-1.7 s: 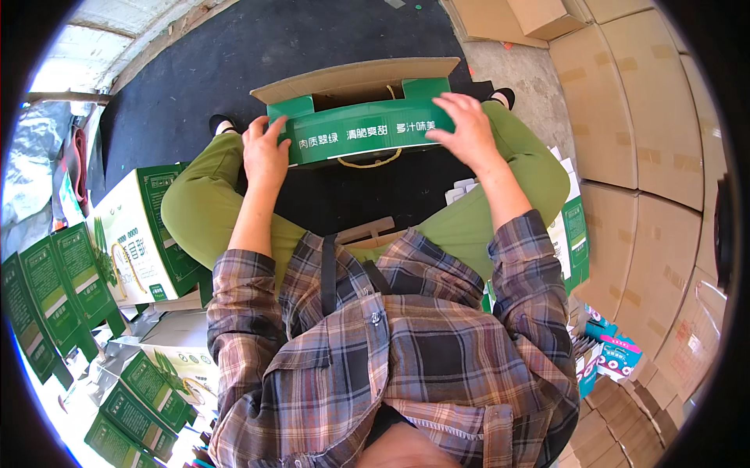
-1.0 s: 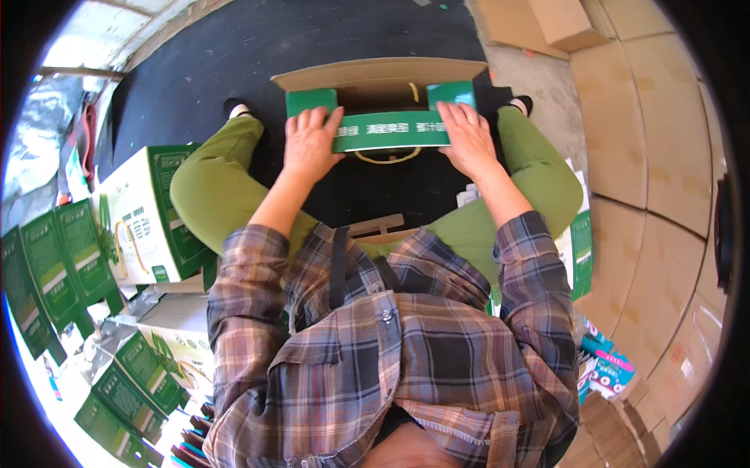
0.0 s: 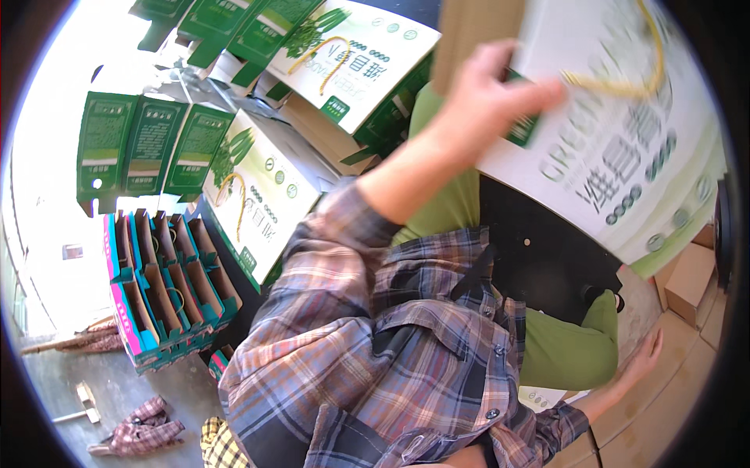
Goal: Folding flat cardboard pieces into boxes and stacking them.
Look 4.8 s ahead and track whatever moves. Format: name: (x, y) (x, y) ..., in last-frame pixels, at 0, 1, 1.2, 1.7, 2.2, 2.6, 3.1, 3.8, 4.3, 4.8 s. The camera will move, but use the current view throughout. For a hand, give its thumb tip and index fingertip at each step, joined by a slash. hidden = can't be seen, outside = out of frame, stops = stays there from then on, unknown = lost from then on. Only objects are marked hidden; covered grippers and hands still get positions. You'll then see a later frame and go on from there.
green and white radish gift box: (592, 129) (243, 201) (250, 203) (306, 183) stops
green and white radish gift box: (541, 399) (541, 399) (541, 399) (541, 399) (537, 414) (539, 419) (557, 440) (630, 455) (674, 292) (640, 263)
left hand: (551, 94)/(534, 67) (191, 244)/(204, 229) (201, 264)/(204, 246) (281, 107)/(275, 85) (556, 378)/(575, 396) outside (560, 341)/(577, 357) (549, 200)/(566, 199) (531, 66)/(541, 62) (521, 129)/(533, 118)
right hand: (651, 332)/(660, 326) (614, 338)/(615, 334) (594, 351)/(595, 348) (541, 350)/(544, 350) (487, 380)/(497, 385) (489, 374)/(511, 371) (502, 400)/(521, 400) outside (667, 357)/(679, 352) (656, 291)/(662, 280)

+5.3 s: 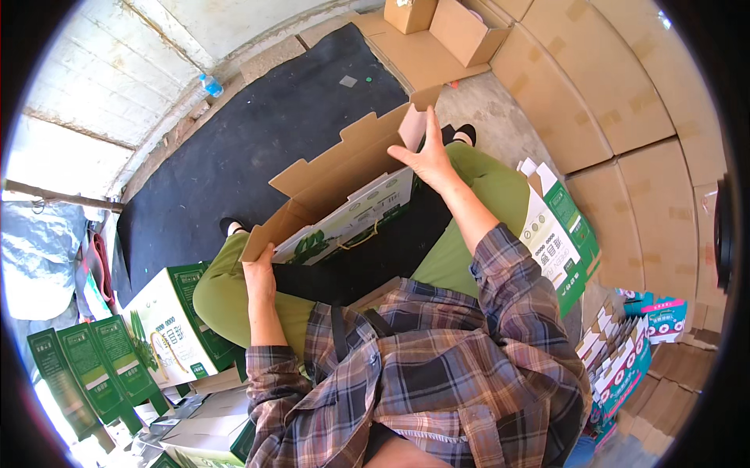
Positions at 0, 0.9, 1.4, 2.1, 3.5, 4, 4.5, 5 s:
green and white radish gift box: (342, 193) (349, 197) (341, 210) (333, 205) (335, 196) (337, 202) (342, 218) (342, 190)
left hand: (269, 241)/(263, 228) (223, 232)/(202, 212) (280, 233)/(290, 213) (265, 250)/(256, 236) (311, 237)/(298, 211) (320, 245)/(310, 220) (248, 224)/(238, 218) (240, 221)/(256, 215)
right hand: (395, 141)/(432, 103) (431, 173)/(431, 157) (436, 173)/(438, 158) (409, 195)/(402, 166) (397, 202)/(386, 172) (400, 212)/(394, 188) (418, 147)/(421, 150) (430, 131)/(417, 143)

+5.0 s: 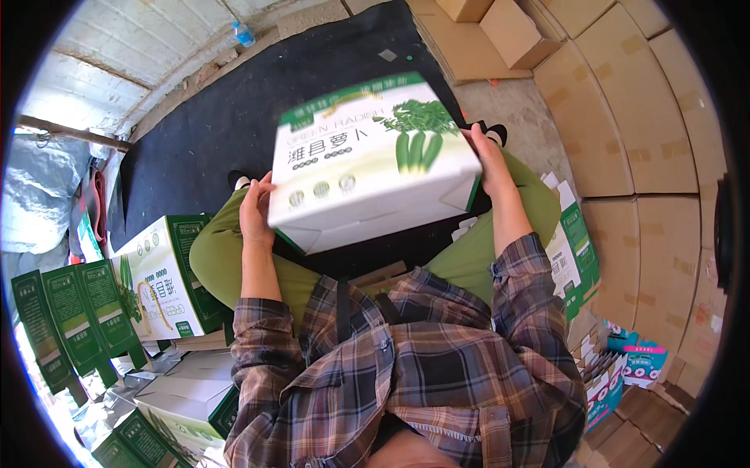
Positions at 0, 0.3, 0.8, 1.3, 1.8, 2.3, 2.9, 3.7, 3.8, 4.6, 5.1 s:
green and white radish gift box: (369, 164) (358, 144) (360, 172) (360, 176) (359, 176) (364, 177) (373, 172) (195, 152) (142, 201) (127, 302) (138, 288)
left hand: (252, 179)/(269, 174) (256, 181)/(272, 179) (285, 192)/(278, 181) (306, 211)/(297, 190) (308, 193)/(304, 183) (331, 220)/(330, 182) (352, 212)/(345, 174) (121, 236)/(128, 215) (100, 297)/(103, 271) (129, 345)/(134, 355) (203, 217)/(193, 202)
right hand: (469, 123)/(451, 132) (453, 142)/(447, 144) (444, 159)/(441, 156) (440, 142)/(434, 145) (420, 195)/(413, 155) (422, 193)/(412, 158) (424, 192)/(414, 149) (542, 114)/(543, 97) (546, 120)/(547, 105) (522, 259)/(531, 254) (486, 291)/(508, 263)

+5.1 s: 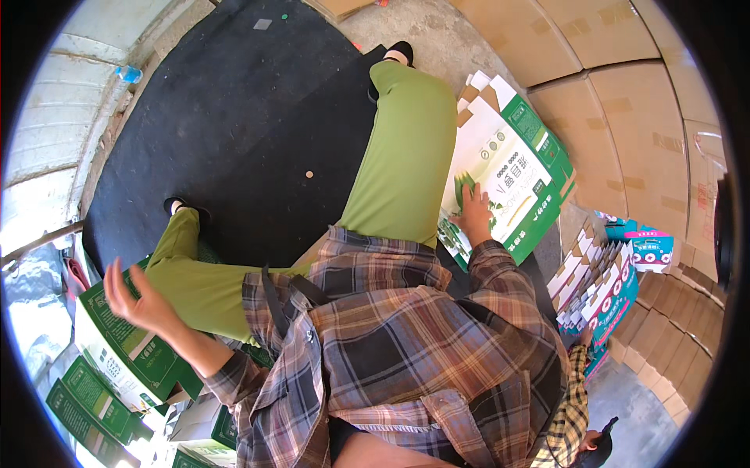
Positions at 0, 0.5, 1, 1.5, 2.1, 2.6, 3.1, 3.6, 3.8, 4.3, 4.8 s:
green and white radish gift box: (510, 175) (512, 175) (564, 147) (418, 9) (211, 148) (216, 156) (203, 147) (225, 149) (229, 148) (207, 161) (191, 176)
left hand: (128, 266)/(114, 258) (194, 230)/(186, 216) (203, 222)/(197, 210) (194, 204)/(186, 190) (154, 220)/(147, 212) (204, 217)/(195, 208) (179, 223)/(170, 216) (145, 230)/(117, 228) (152, 198)/(126, 172) (202, 209)/(199, 183) (165, 237)/(150, 228)
right hand: (452, 219)/(467, 184) (457, 209)/(461, 182) (580, 153)/(580, 140) (576, 26)/(571, 12) (354, 33)/(345, 24) (310, 71)/(353, 19) (348, 78)/(350, 47) (345, 99)/(349, 79) (347, 104)/(350, 82) (332, 111)/(339, 71) (318, 117)/(316, 100)

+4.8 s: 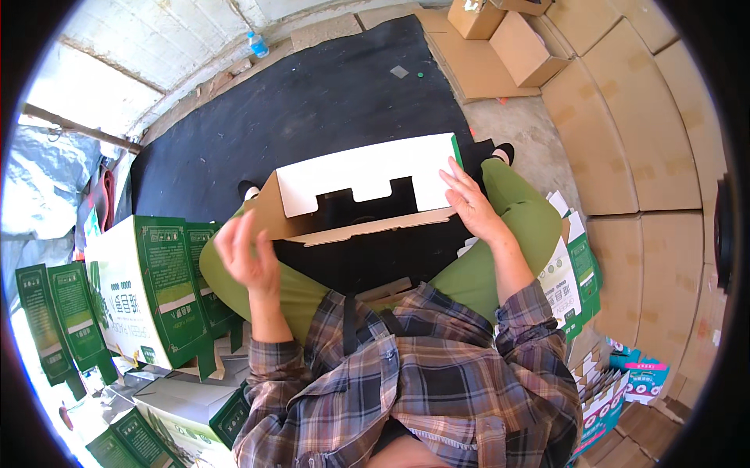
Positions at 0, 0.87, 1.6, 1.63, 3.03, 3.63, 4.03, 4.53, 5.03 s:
green and white radish gift box: (361, 191) (368, 185) (376, 207) (376, 204) (377, 196) (375, 195) (377, 196) (384, 187) (328, 103)
left hand: (271, 221)/(260, 204) (339, 227)/(330, 199) (274, 182)/(295, 187) (273, 182)/(296, 185) (318, 225)/(308, 198) (326, 220)/(322, 196) (334, 238)/(335, 199) (356, 236)/(351, 200) (304, 161)/(276, 143)
right hand: (446, 188)/(442, 170) (432, 213)/(428, 181) (457, 172)/(451, 183) (459, 170)/(452, 181) (450, 180)/(445, 178) (435, 230)/(433, 187) (437, 223)/(432, 186) (441, 214)/(438, 170) (462, 157)/(476, 139)

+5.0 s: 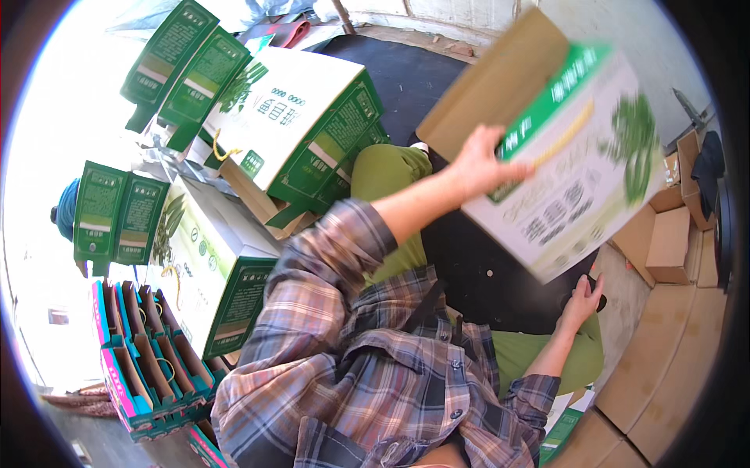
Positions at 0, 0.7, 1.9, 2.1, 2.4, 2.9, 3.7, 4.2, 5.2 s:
green and white radish gift box: (211, 269) (211, 269) (211, 269) (211, 269) (211, 269) (241, 254) (203, 250) (195, 248) (194, 256)
green and white radish gift box: (551, 152) (161, 240) (176, 284) (176, 284) (176, 284) (172, 275) (145, 245) (133, 241) (136, 249)
stack of green and white boxes: (297, 290) (297, 290) (297, 290) (297, 290) (306, 289) (319, 282) (260, 268) (248, 262) (229, 273)
left hand: (530, 174)/(511, 142) (96, 314)/(106, 297) (127, 347)/(126, 341) (317, 318)/(323, 305) (346, 302)/(336, 283) (344, 309)/(335, 294) (301, 276)/(294, 266) (292, 269)/(288, 259) (411, 213)/(403, 191)
right hand: (584, 275)/(599, 272) (563, 251)/(571, 241) (561, 254)/(566, 244) (562, 254)/(567, 245) (572, 269)/(577, 262) (577, 278)/(582, 272) (583, 272)/(588, 266) (591, 276)/(596, 269) (586, 288)/(589, 282)

